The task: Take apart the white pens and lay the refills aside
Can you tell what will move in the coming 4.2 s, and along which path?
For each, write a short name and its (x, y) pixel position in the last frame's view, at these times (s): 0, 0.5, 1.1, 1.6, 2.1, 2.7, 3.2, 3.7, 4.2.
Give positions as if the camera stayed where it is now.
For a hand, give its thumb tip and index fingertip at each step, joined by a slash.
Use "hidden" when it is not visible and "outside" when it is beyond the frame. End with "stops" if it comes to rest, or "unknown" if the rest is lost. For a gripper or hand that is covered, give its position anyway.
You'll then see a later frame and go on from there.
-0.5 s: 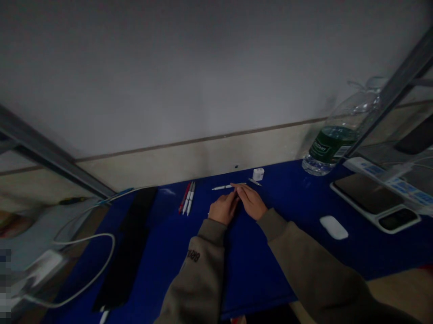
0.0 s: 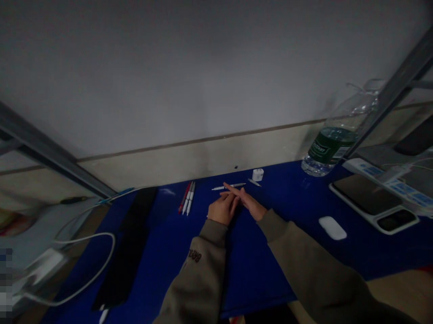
thin pen refill: (254, 182) hidden hidden (246, 184) (245, 187) (243, 188) (241, 189) (239, 191) (238, 193)
right hand: (242, 189)/(226, 185) (246, 188)/(242, 183) (251, 187)/(250, 185) (241, 186)/(241, 183) (242, 186)/(242, 188) (241, 186)/(242, 188) (236, 192)/(238, 195) (237, 190)/(236, 195) (239, 189)/(242, 194)

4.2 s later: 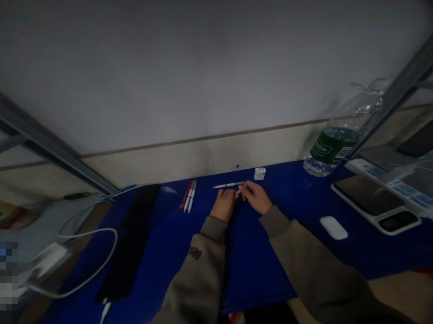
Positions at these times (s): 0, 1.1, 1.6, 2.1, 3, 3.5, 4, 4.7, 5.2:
white pen with grey grip: hidden hidden hidden hidden hidden hidden (225, 184) (253, 192) (259, 190)
left hand: (237, 196)/(237, 193) (240, 198)/(240, 193) (242, 200)/(241, 195) (241, 199)/(240, 198) (240, 198)/(237, 196) (240, 198)/(238, 196) (228, 189)/(229, 187) (250, 201)/(245, 211) (250, 203)/(243, 212)
right hand: (240, 187)/(243, 193) (239, 188)/(244, 197) (240, 189)/(237, 188) (239, 189)/(235, 187) (240, 190)/(236, 185) (239, 190)/(235, 186) (237, 190)/(233, 182) (263, 173)/(257, 183) (267, 176)/(266, 191)

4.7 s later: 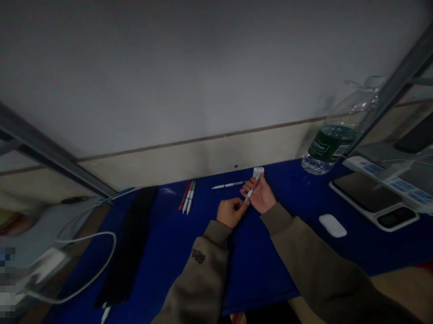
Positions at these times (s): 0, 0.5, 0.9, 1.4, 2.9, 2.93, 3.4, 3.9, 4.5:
white pen with grey grip: (251, 192) (257, 190) (257, 196) (256, 197) (255, 198) (255, 198) (254, 198) (243, 185) (222, 188)
left hand: (249, 201)/(244, 211) (249, 203)/(242, 212) (234, 196)/(229, 203) (238, 198)/(233, 204) (243, 200)/(238, 207) (243, 200)/(238, 207) (244, 200)/(239, 208) (235, 191)/(235, 194) (225, 187)/(228, 189)
right hand: (261, 172)/(255, 183) (265, 176)/(264, 191) (269, 178)/(268, 191) (265, 178)/(266, 191) (262, 178)/(263, 191) (262, 178)/(263, 191) (261, 177)/(261, 190) (254, 175)/(252, 180) (232, 196)/(231, 196)

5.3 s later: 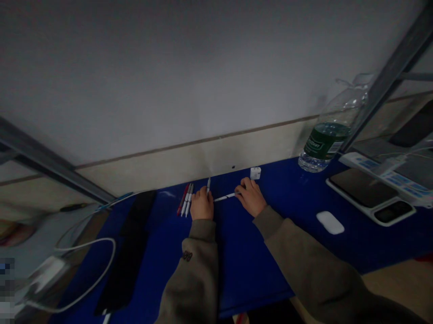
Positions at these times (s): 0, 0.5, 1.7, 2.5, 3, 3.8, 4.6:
white pen with grey grip: (208, 190) (210, 194) (200, 200) stops
left hand: (210, 192)/(207, 188) (211, 196)/(209, 195) (230, 198)/(230, 195) (232, 199)/(230, 197) (234, 200)/(231, 200) (236, 200)/(235, 195) (233, 196)/(225, 207)
right hand: (236, 195)/(236, 192) (238, 191)/(238, 191) (234, 197)/(229, 194) (234, 195)/(233, 189) (235, 197)/(233, 193) (238, 192)/(235, 187) (245, 181)/(243, 184)

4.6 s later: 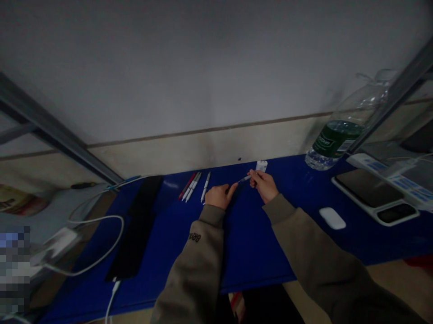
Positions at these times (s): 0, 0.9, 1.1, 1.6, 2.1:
thin pen refill: (246, 178) (247, 177) (247, 176) (257, 177) (260, 173)
right hand: (251, 171)/(248, 175) (250, 172)/(247, 176) (250, 172)/(248, 174) (256, 177)/(257, 178) (244, 178)/(241, 183)

